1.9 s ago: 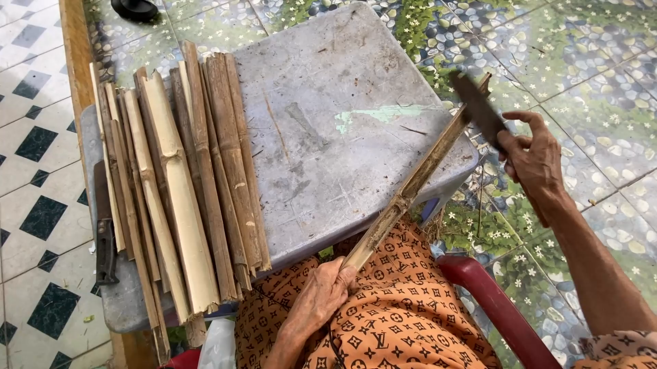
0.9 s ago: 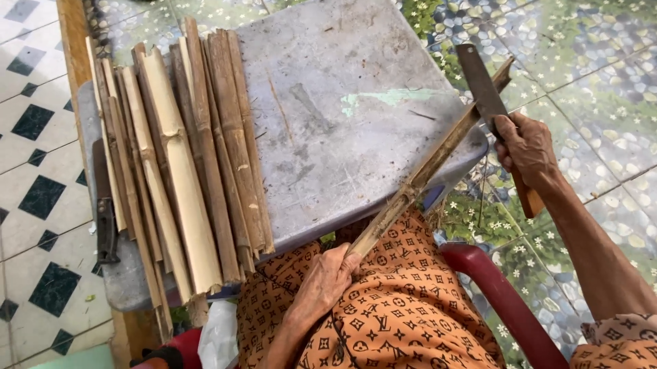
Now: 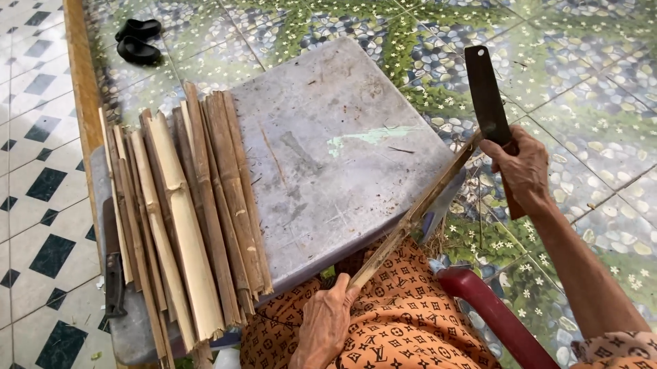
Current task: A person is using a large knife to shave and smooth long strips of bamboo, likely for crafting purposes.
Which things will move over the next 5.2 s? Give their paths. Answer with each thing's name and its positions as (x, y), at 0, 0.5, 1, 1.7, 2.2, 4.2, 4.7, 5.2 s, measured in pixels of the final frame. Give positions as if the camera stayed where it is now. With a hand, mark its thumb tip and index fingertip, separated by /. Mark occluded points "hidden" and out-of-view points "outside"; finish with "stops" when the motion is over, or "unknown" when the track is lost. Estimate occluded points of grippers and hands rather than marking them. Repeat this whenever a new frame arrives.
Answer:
large knife with wooden handle: (497, 133) (484, 134) (485, 143) (473, 143) (480, 162) (368, 150) stops
long split bamboo strip: (423, 204) (419, 193) (423, 195) (413, 197) (354, 155) (387, 187) (383, 184) (388, 187)
left hand: (352, 287)/(349, 291) (341, 278)/(338, 282) (348, 283)/(341, 291) (349, 288)/(343, 299) (321, 270)/(302, 259) (336, 272)/(323, 250) (327, 264)/(313, 250) (333, 272)/(320, 249)
right hand: (485, 144)/(491, 136) (470, 141)/(474, 150) (472, 152)/(474, 155) (477, 161)/(471, 143) (485, 189)/(488, 154) unknown

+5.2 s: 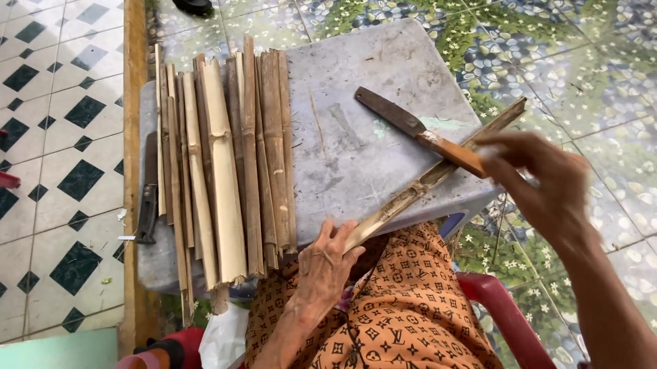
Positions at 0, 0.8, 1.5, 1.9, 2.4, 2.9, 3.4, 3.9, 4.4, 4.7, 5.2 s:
large knife with wooden handle: (424, 134) (527, 163) (509, 167) (482, 185) (476, 196) (482, 188) (477, 192) (484, 184) (485, 186) (483, 186) (452, 206)
long split bamboo strip: (433, 175) (434, 189) (437, 188) (438, 185) stops
right hand: (496, 165)/(496, 149) (540, 177)/(528, 182) (523, 179)/(516, 154) (503, 196)/(492, 171) (494, 212)/(487, 187) (501, 202)/(497, 175) (499, 201)/(493, 174) (495, 202)/(488, 175) (498, 204)/(493, 177) (492, 204)/(487, 176) (472, 220)/(464, 192)

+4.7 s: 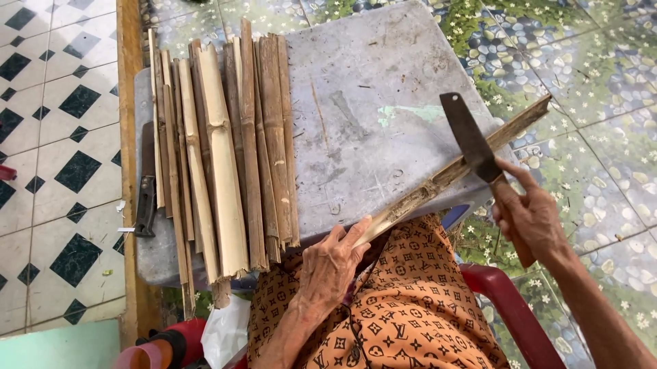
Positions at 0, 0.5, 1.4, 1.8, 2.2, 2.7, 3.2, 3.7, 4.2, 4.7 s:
large knife with wooden handle: (491, 174) (458, 196) (486, 174) (534, 150) (535, 160) (563, 192) (583, 204) (583, 222) (564, 232) (547, 234)
right hand: (499, 193)/(495, 164) (478, 209)/(471, 181) (499, 191)/(496, 167) (543, 162)/(545, 136) (546, 172)/(545, 147) (569, 203)/(566, 204) (589, 212)/(585, 183) (591, 233)/(582, 200) (578, 242)/(569, 210) (559, 257)/(548, 221)

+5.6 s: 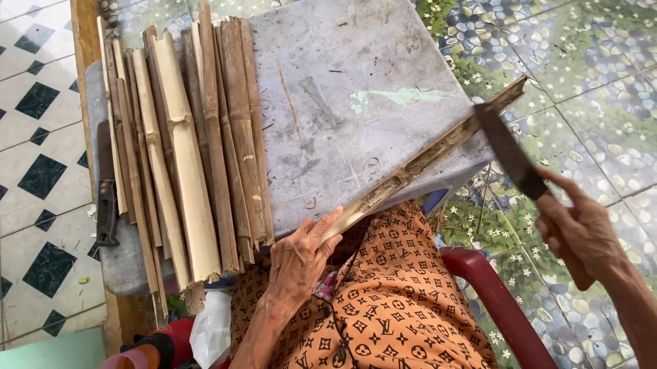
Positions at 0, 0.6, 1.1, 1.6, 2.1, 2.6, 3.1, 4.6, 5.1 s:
large knife with wooden handle: (536, 192) (555, 128) (550, 124) (524, 135) (519, 140) (519, 155) (542, 135) (484, 172) (469, 179)
right hand: (545, 206)/(540, 173) (561, 134)/(563, 106) (556, 132)/(557, 106) (534, 142)/(529, 116) (529, 149)/(527, 122) (533, 157)/(524, 133) (540, 149)/(529, 161) (492, 184)/(482, 198) (481, 187)/(474, 203)

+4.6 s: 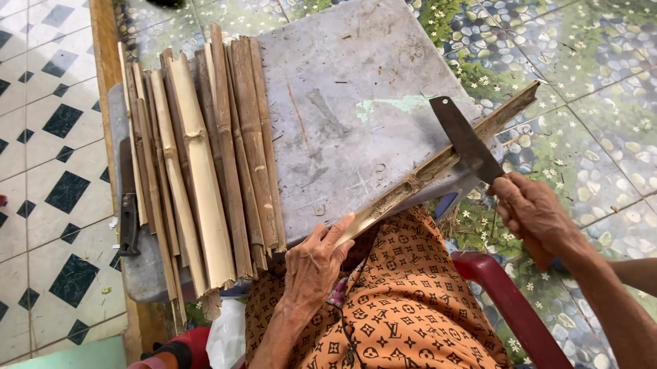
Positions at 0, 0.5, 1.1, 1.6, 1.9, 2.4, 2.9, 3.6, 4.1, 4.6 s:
large knife with wooden handle: (491, 176) (476, 183) (443, 202) (521, 144) (456, 197) (534, 156) (388, 233) (570, 151) (474, 185) (478, 172)
long split bamboo strip: (433, 166) (435, 167) (436, 167) (433, 167) (433, 167) (416, 152) (361, 110) (420, 185) stops
left hand: (351, 242)/(349, 213) (352, 242)/(349, 214) (351, 242)/(350, 213) (350, 241)/(348, 213) (353, 243)/(349, 212) (336, 256)/(339, 221) (303, 241)/(301, 204) (334, 271)/(339, 244) (325, 275)/(339, 243) (320, 271)/(340, 241)
right hand: (499, 188)/(490, 202) (488, 192)/(482, 207) (464, 209)/(455, 220) (530, 151)/(518, 163) (474, 203)/(460, 212) (541, 167)/(521, 173) (405, 245)/(404, 255) (562, 169)/(555, 172) (489, 195)/(481, 205) (493, 186)/(482, 193)

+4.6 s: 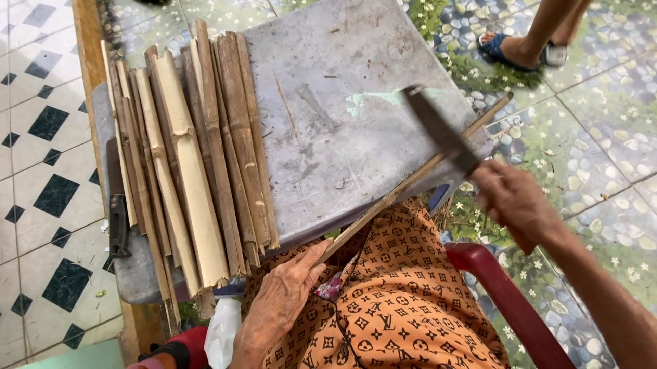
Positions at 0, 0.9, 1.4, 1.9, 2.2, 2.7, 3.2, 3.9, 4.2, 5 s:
large knife with wooden handle: (469, 166) (470, 176) (494, 152) (448, 175) (415, 209) (493, 155) (515, 129) (506, 121) (506, 123) (480, 159)
long split bamboo strip: (413, 179) (404, 172) (396, 169) (398, 164) (398, 169) (406, 181) (401, 178) (402, 177) (398, 179) (397, 184)
left hand: (314, 268)/(333, 238) (325, 265)/(324, 234) (313, 269)/(317, 237) (303, 270)/(309, 253) (315, 262)/(312, 263) (326, 279)/(309, 289) (322, 270)/(314, 235) (321, 263)/(319, 229) stops
right hand: (484, 179)/(473, 186) (483, 191)/(470, 196) (501, 162)/(493, 164) (464, 188)/(457, 193) (437, 218)/(429, 223) (501, 163)/(497, 152) (519, 138)/(524, 108) (513, 127)/(515, 99) (511, 131)/(516, 101) (488, 171)/(488, 136)

